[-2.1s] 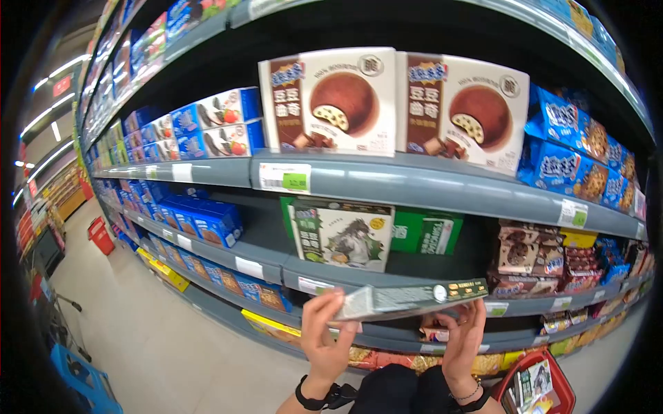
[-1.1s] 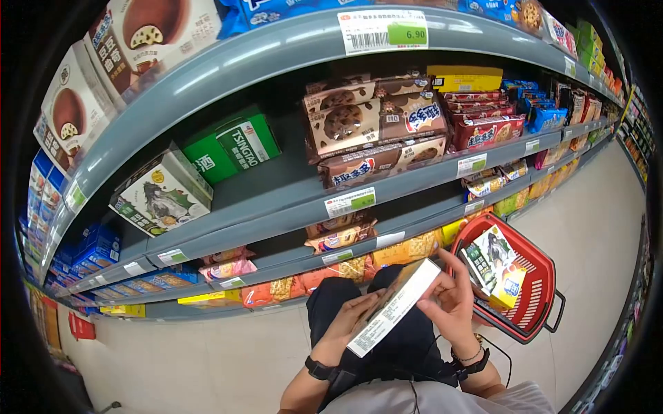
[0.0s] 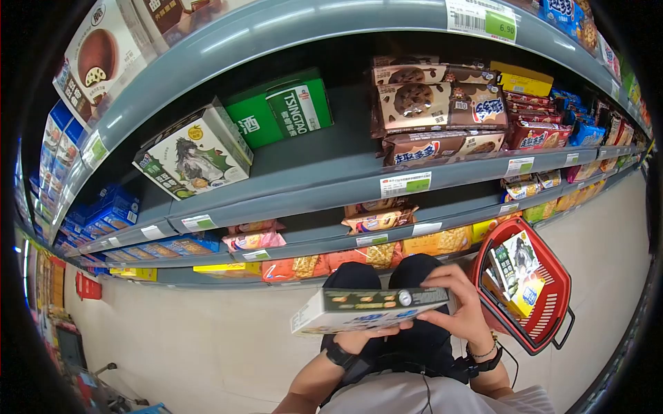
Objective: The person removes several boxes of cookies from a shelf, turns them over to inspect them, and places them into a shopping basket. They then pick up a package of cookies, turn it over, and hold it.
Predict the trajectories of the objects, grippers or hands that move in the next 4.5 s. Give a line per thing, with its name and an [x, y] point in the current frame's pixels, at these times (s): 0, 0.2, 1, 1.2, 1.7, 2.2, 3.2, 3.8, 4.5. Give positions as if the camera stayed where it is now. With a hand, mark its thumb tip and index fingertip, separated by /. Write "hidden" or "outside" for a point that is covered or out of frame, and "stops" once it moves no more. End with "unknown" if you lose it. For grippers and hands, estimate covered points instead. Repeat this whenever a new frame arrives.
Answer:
green and white illustrated cookie box: [371, 309] [369, 318] [397, 293] [398, 298] [456, 301] [441, 291] [447, 282] [453, 287] [456, 294]
left hand: [376, 291]/[408, 301] [390, 307]/[415, 309] [422, 312]/[444, 316] [422, 311]/[446, 314] [409, 308]/[415, 288] [375, 273]/[400, 269] [379, 279]/[399, 292] [384, 280]/[405, 277] [384, 277]/[414, 281]
right hand: [419, 314]/[430, 280] [409, 328]/[417, 300] [438, 283]/[426, 278] [434, 284]/[421, 283] [495, 274]/[468, 255] [486, 279]/[479, 257] [493, 277]/[472, 267] [505, 277]/[481, 263] unknown

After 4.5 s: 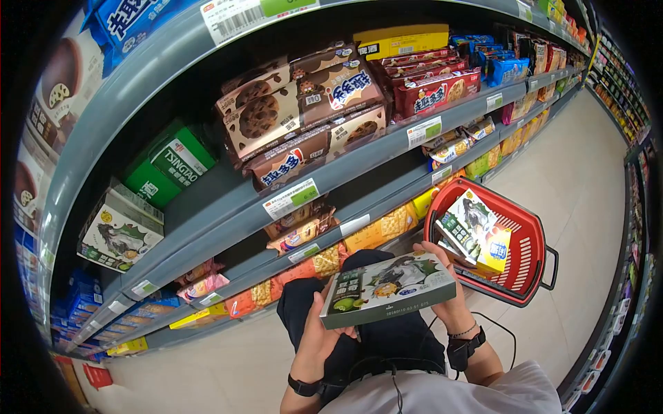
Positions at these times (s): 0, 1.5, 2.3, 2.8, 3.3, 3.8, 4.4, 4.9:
green and white illustrated cookie box: [388, 290] [468, 222] [468, 222] [468, 222] [468, 222] [468, 222] [468, 222] hidden
green and white illustrated cookie box: [119, 234] [119, 234] [200, 314] [293, 309] [338, 290] [328, 292] [363, 280] [473, 229]
left hand: [308, 293]/[345, 287] [123, 281]/[107, 283] [166, 337]/[123, 331] [213, 346]/[229, 305] [250, 314]/[277, 282] [240, 318]/[270, 283] [330, 322]/[328, 304] [468, 270]/[452, 233]

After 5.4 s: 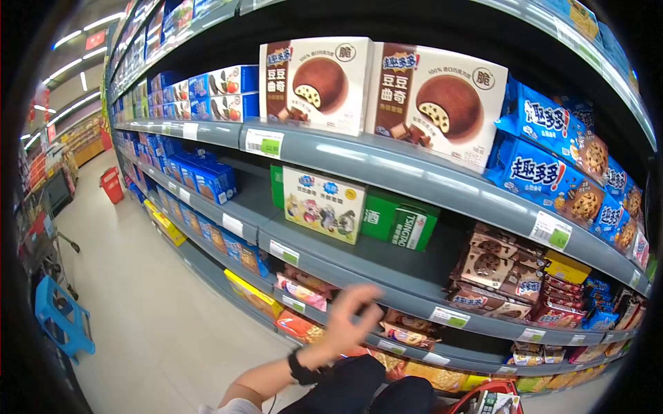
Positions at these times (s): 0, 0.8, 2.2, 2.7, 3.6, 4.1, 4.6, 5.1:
green and white illustrated cookie box: [323, 205] [320, 212] [450, 395] [407, 388] [428, 412] [410, 408] [415, 407] [420, 406]

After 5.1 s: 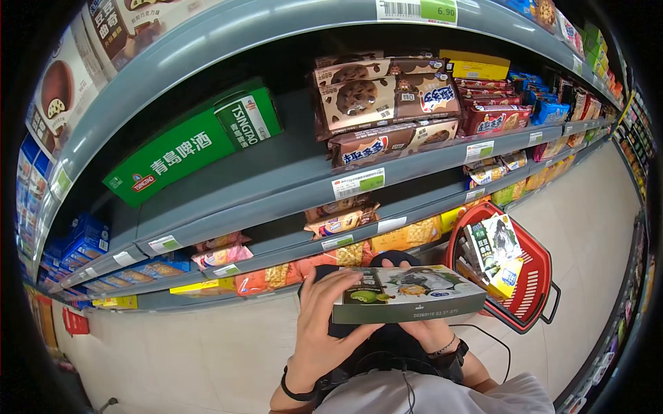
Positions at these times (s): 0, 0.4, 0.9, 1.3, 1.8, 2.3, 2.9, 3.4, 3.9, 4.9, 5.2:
green and white illustrated cookie box: [406, 294] [402, 294] [403, 290] [410, 284] [410, 286] [442, 281] [471, 318] [456, 340] [456, 352] [392, 287] [362, 271]
left hand: [380, 321]/[360, 281] [380, 325]/[347, 274] [378, 320]/[349, 274] [390, 312]/[361, 267] [389, 311]/[372, 273] [428, 314]/[428, 285] [458, 353]/[457, 330] [444, 377]/[442, 360] [442, 380]/[445, 356] [343, 320]/[326, 260] [321, 313]/[302, 260]
right hand: [425, 275]/[403, 263] [426, 276]/[402, 261] [423, 279]/[403, 261] [428, 272]/[409, 257] [432, 272]/[413, 261] [445, 287]/[439, 275] [467, 332]/[457, 316] [455, 352]/[443, 332] [445, 361]/[447, 336] [437, 259]/[411, 249] [430, 265]/[414, 245]

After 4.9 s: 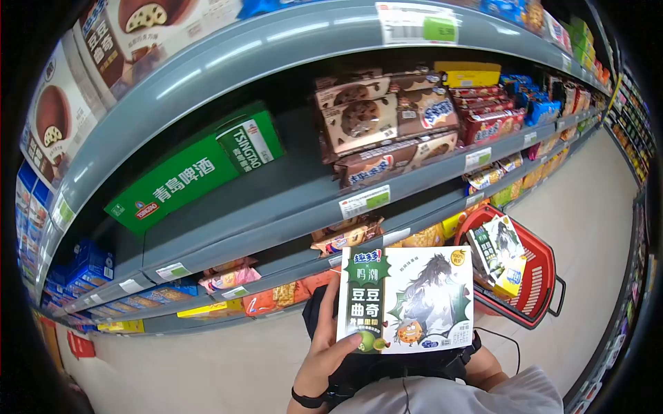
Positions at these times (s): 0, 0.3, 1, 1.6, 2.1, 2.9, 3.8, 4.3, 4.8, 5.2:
green and white illustrated cookie box: [405, 299] [375, 287] [369, 304] [376, 294] [382, 300] [350, 309] [314, 306] [337, 314] stops
left hand: [361, 336]/[339, 279] [339, 331]/[315, 281] [338, 315]/[321, 292] [351, 319]/[317, 297] [360, 329]/[317, 302] [286, 324]/[281, 299] [248, 311]/[258, 304] [269, 313]/[291, 300] [274, 315]/[294, 301] [280, 315]/[298, 301]
right hand: [446, 268]/[419, 261] [440, 275]/[422, 257] [409, 303]/[407, 276] [403, 279]/[398, 262] [404, 278]/[392, 271] [390, 282]/[372, 289] [385, 320]/[376, 307] [371, 325]/[367, 301] [372, 332]/[369, 307] [373, 336]/[368, 308]

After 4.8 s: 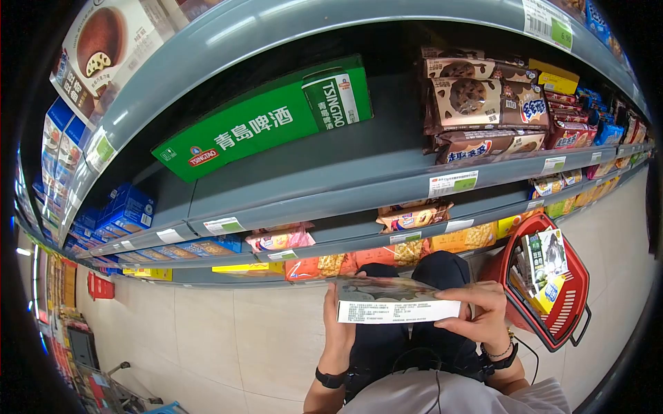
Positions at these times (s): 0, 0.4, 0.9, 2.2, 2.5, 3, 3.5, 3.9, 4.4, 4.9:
green and white illustrated cookie box: [399, 301] [400, 301] [403, 300] [438, 298] [431, 300] [435, 298] [422, 300] [424, 302] [415, 290] [434, 305]
left hand: [329, 287]/[352, 275] [333, 288]/[356, 275] [336, 285]/[358, 272] [382, 325]/[361, 287] [393, 323]/[356, 291] [365, 330]/[364, 303] [378, 305]/[366, 282] [405, 323]/[398, 288] [405, 326]/[377, 278] [397, 342]/[391, 290]
right hand: [437, 322]/[441, 295] [437, 326]/[441, 296] [441, 324]/[446, 297] [492, 282]/[466, 274] [486, 283]/[461, 274] [485, 290]/[480, 247] [464, 308]/[470, 280] [451, 292]/[460, 259] [450, 292]/[455, 260] [459, 277]/[449, 276]

